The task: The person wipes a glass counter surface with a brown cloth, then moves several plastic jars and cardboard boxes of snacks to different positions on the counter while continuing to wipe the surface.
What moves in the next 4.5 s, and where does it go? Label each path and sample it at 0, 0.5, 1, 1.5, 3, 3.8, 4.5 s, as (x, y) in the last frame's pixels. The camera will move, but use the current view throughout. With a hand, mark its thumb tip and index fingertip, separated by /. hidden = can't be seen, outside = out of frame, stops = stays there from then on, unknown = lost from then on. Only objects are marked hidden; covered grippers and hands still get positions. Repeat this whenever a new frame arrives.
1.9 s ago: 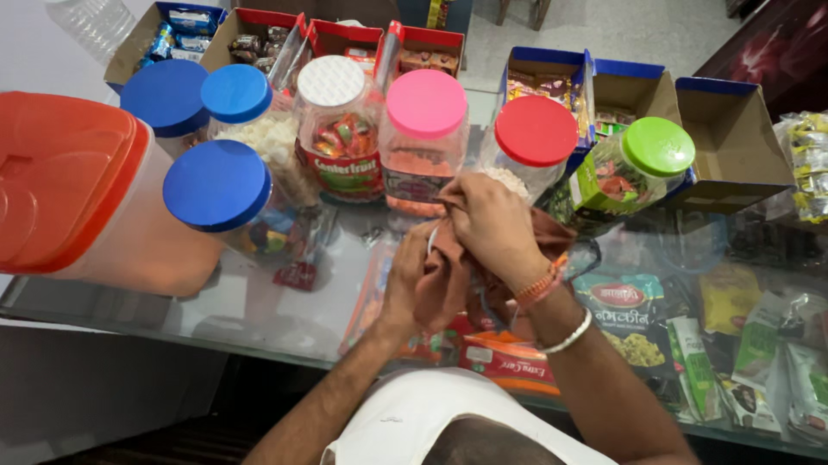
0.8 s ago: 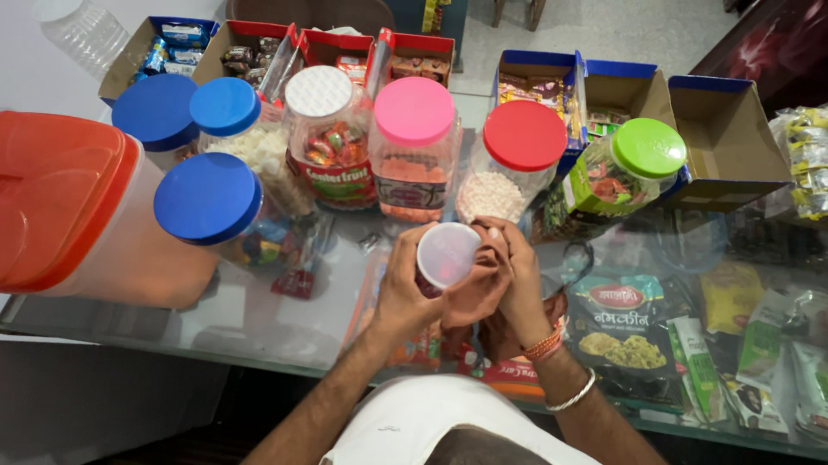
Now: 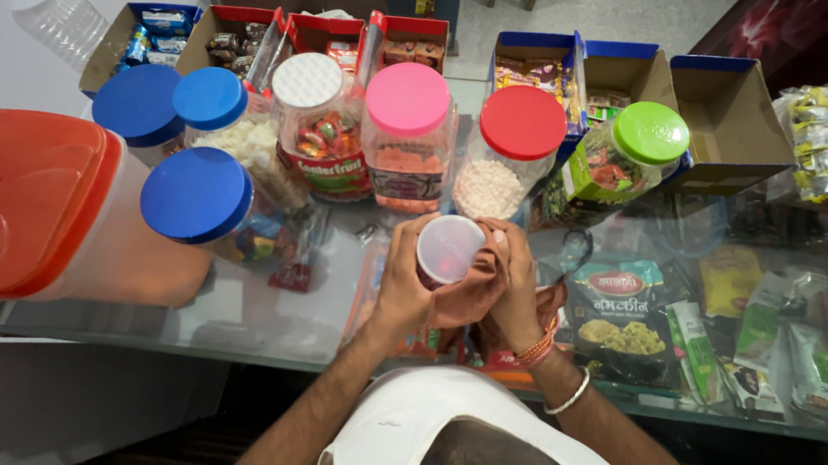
brown cloth: (476, 294) (490, 298) (463, 326) (463, 326) (463, 326) (463, 326) (515, 282)
small clear candy jar with pink label: (444, 269) (447, 270) (439, 265) (431, 261) (436, 257) (440, 249) (436, 250)
translucent white round lid: (450, 249) (454, 250) (447, 247) (442, 244) (444, 240) (439, 234) (437, 232)
left hand: (467, 275)/(435, 216) (470, 285)/(433, 213) (460, 276)/(439, 213) (453, 284)/(432, 214) (449, 290)/(434, 211) (447, 280)/(425, 204) (446, 278)/(422, 207)
right hand: (484, 248)/(483, 223) (505, 243)/(508, 228) (415, 277)/(436, 205) (411, 268)/(438, 206) (420, 276)/(455, 200) (448, 274)/(476, 209) (530, 227)/(530, 211)

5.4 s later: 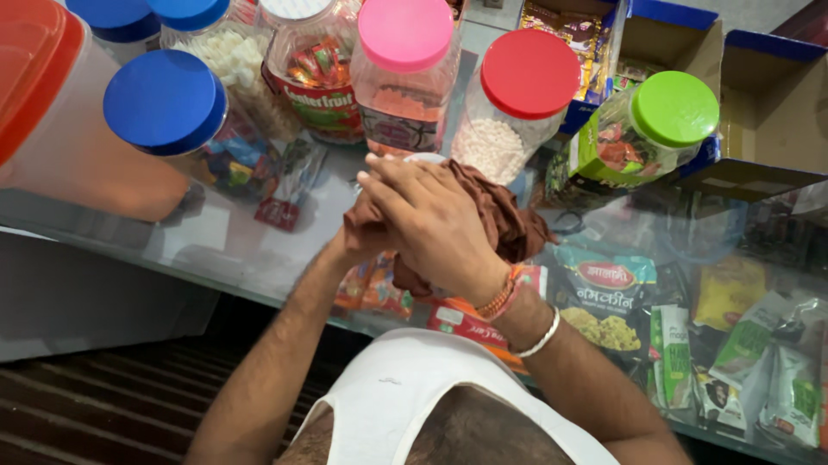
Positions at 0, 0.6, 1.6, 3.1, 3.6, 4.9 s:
brown cloth: (479, 222) (430, 251) (419, 269) (420, 272) (422, 288) (427, 294)
translucent white round lid: (424, 168) (405, 196) (413, 190) (417, 191) stops
left hand: (406, 230)/(410, 204) (420, 229)/(409, 182) (421, 227)/(399, 150) (424, 240)/(406, 164) (425, 238)/(406, 163) (431, 236)/(436, 155)
right hand: (392, 223)/(365, 179) (403, 157)/(396, 135) (415, 199)/(405, 167) (441, 198)/(451, 161) (435, 218)/(460, 180) (409, 244)/(456, 167)

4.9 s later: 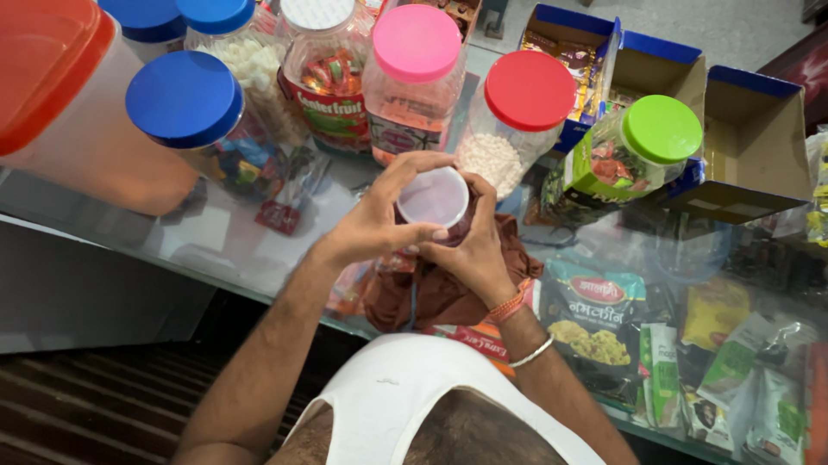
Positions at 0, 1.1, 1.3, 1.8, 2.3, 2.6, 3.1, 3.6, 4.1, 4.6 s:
left hand: (439, 237)/(448, 161) (451, 233)/(425, 193) (447, 232)/(432, 178) (450, 232)/(427, 179) (466, 223)/(422, 191) (461, 229)/(409, 167) (424, 240)/(403, 202) (447, 227)/(427, 155) (464, 214)/(422, 153) (454, 217)/(408, 148)
right hand: (415, 246)/(465, 175) (413, 236)/(458, 169) (415, 238)/(455, 168) (414, 233)/(450, 172) (413, 218)/(456, 171) (408, 223)/(458, 174) (402, 223)/(462, 171) (406, 226)/(461, 175) (420, 216)/(459, 175) (418, 221)/(457, 176)

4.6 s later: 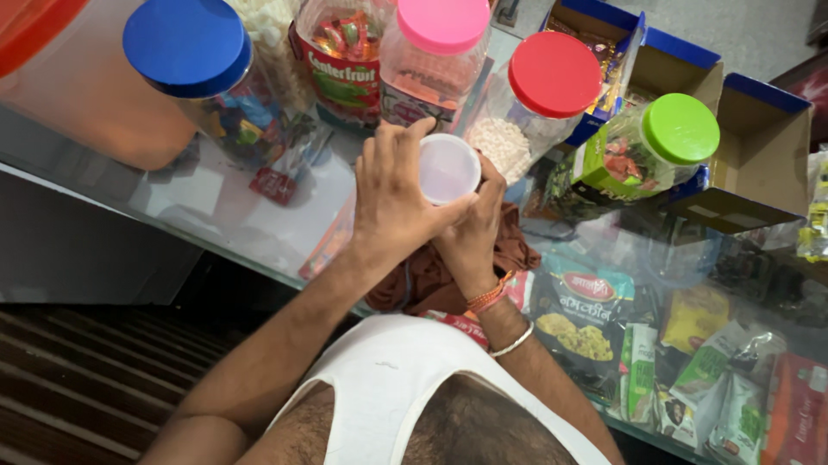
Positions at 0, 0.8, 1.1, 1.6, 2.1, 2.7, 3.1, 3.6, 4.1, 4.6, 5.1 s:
small clear candy jar with pink label: (444, 194) (437, 184) (435, 184) (432, 197) (432, 197) (429, 197) (436, 199) (427, 201) (419, 177) (414, 190) (413, 194)
translucent white round lid: (445, 169) (405, 100) (384, 114) (371, 125) (375, 125) (394, 117) (383, 114) (306, 94) (336, 110) (380, 131) (432, 167)
left hand: (466, 199)/(427, 120) (384, 125)/(395, 98) (367, 133)/(380, 113) (353, 144)/(361, 120) (354, 142)/(363, 122) (382, 137)/(373, 121) (363, 140)/(367, 128) (283, 118)/(297, 108) (321, 133)/(313, 118) (404, 166)/(341, 105) (446, 206)/(416, 129)
right hand: (426, 199)/(473, 156) (405, 209)/(478, 155) (410, 207)/(478, 151) (473, 213)/(500, 174) (412, 230)/(485, 167) (399, 241)/(495, 182) (408, 229)/(485, 173) (412, 245)/(460, 169) (393, 218)/(466, 154) (424, 219)/(476, 159) (466, 183)/(492, 141)

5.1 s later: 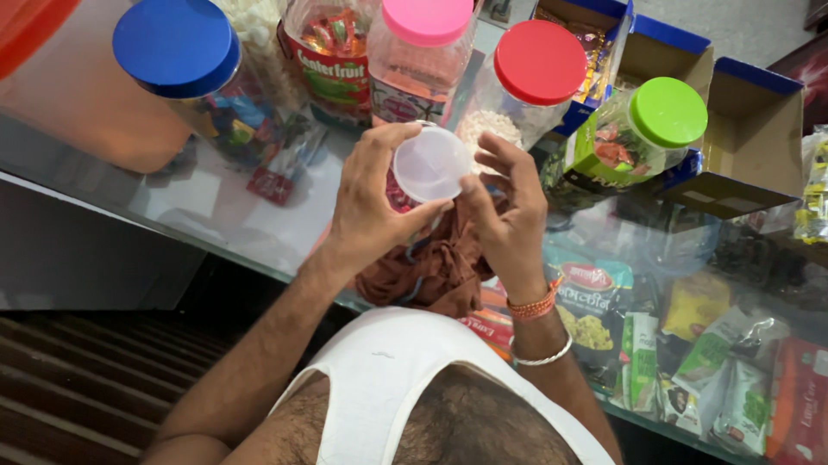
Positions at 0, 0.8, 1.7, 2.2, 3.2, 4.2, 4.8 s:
small clear candy jar with pink label: (414, 191) (420, 174) (414, 183) (411, 185) (414, 188) (409, 184) (408, 181)
translucent white round lid: (432, 164) (514, 186) (424, 152) (424, 154) (428, 154) (426, 154) (419, 148)
left hand: (447, 203)/(415, 127) (435, 200)/(389, 120) (439, 211)/(393, 133) (437, 214)/(394, 135) (439, 218)/(396, 137) (422, 224)/(405, 132) (426, 212)/(408, 130)
right hand: (466, 180)/(490, 137) (488, 202)/(522, 157) (415, 199)/(405, 129) (403, 195)/(423, 123) (425, 191)/(435, 124) (393, 182)/(444, 123) (387, 152)/(408, 104)

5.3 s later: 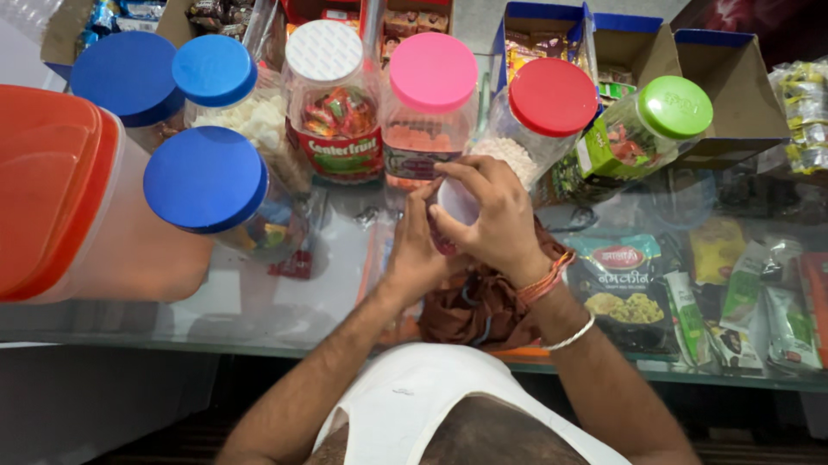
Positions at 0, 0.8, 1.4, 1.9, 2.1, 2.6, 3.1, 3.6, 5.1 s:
brown cloth: (481, 304) (481, 304) (481, 304) (492, 288) (490, 280) (443, 276) (387, 273) (443, 262) (373, 310)
small clear candy jar with pink label: (449, 226) (453, 222) (462, 221) (464, 213) (425, 207) (313, 204) (313, 204) (328, 193) (345, 189)
translucent white round lid: (463, 201) (470, 201) (476, 203) (472, 196) (422, 183) (289, 184) (293, 185) (326, 170) (343, 163)
left hand: (479, 253)/(436, 181) (483, 249)/(437, 185) (483, 244)/(440, 183) (496, 227)/(444, 159) (456, 214)/(385, 157) (348, 203)/(232, 186) (351, 204)/(234, 186) (368, 190)/(292, 159) (382, 186)/(337, 147)
right hand: (437, 210)/(442, 166) (436, 211)/(456, 166) (459, 219)/(494, 169) (481, 260)/(512, 219) (491, 256)/(511, 222) (456, 246)/(450, 210) (348, 256)/(342, 226) (441, 233)/(433, 198) (356, 357)/(327, 319)

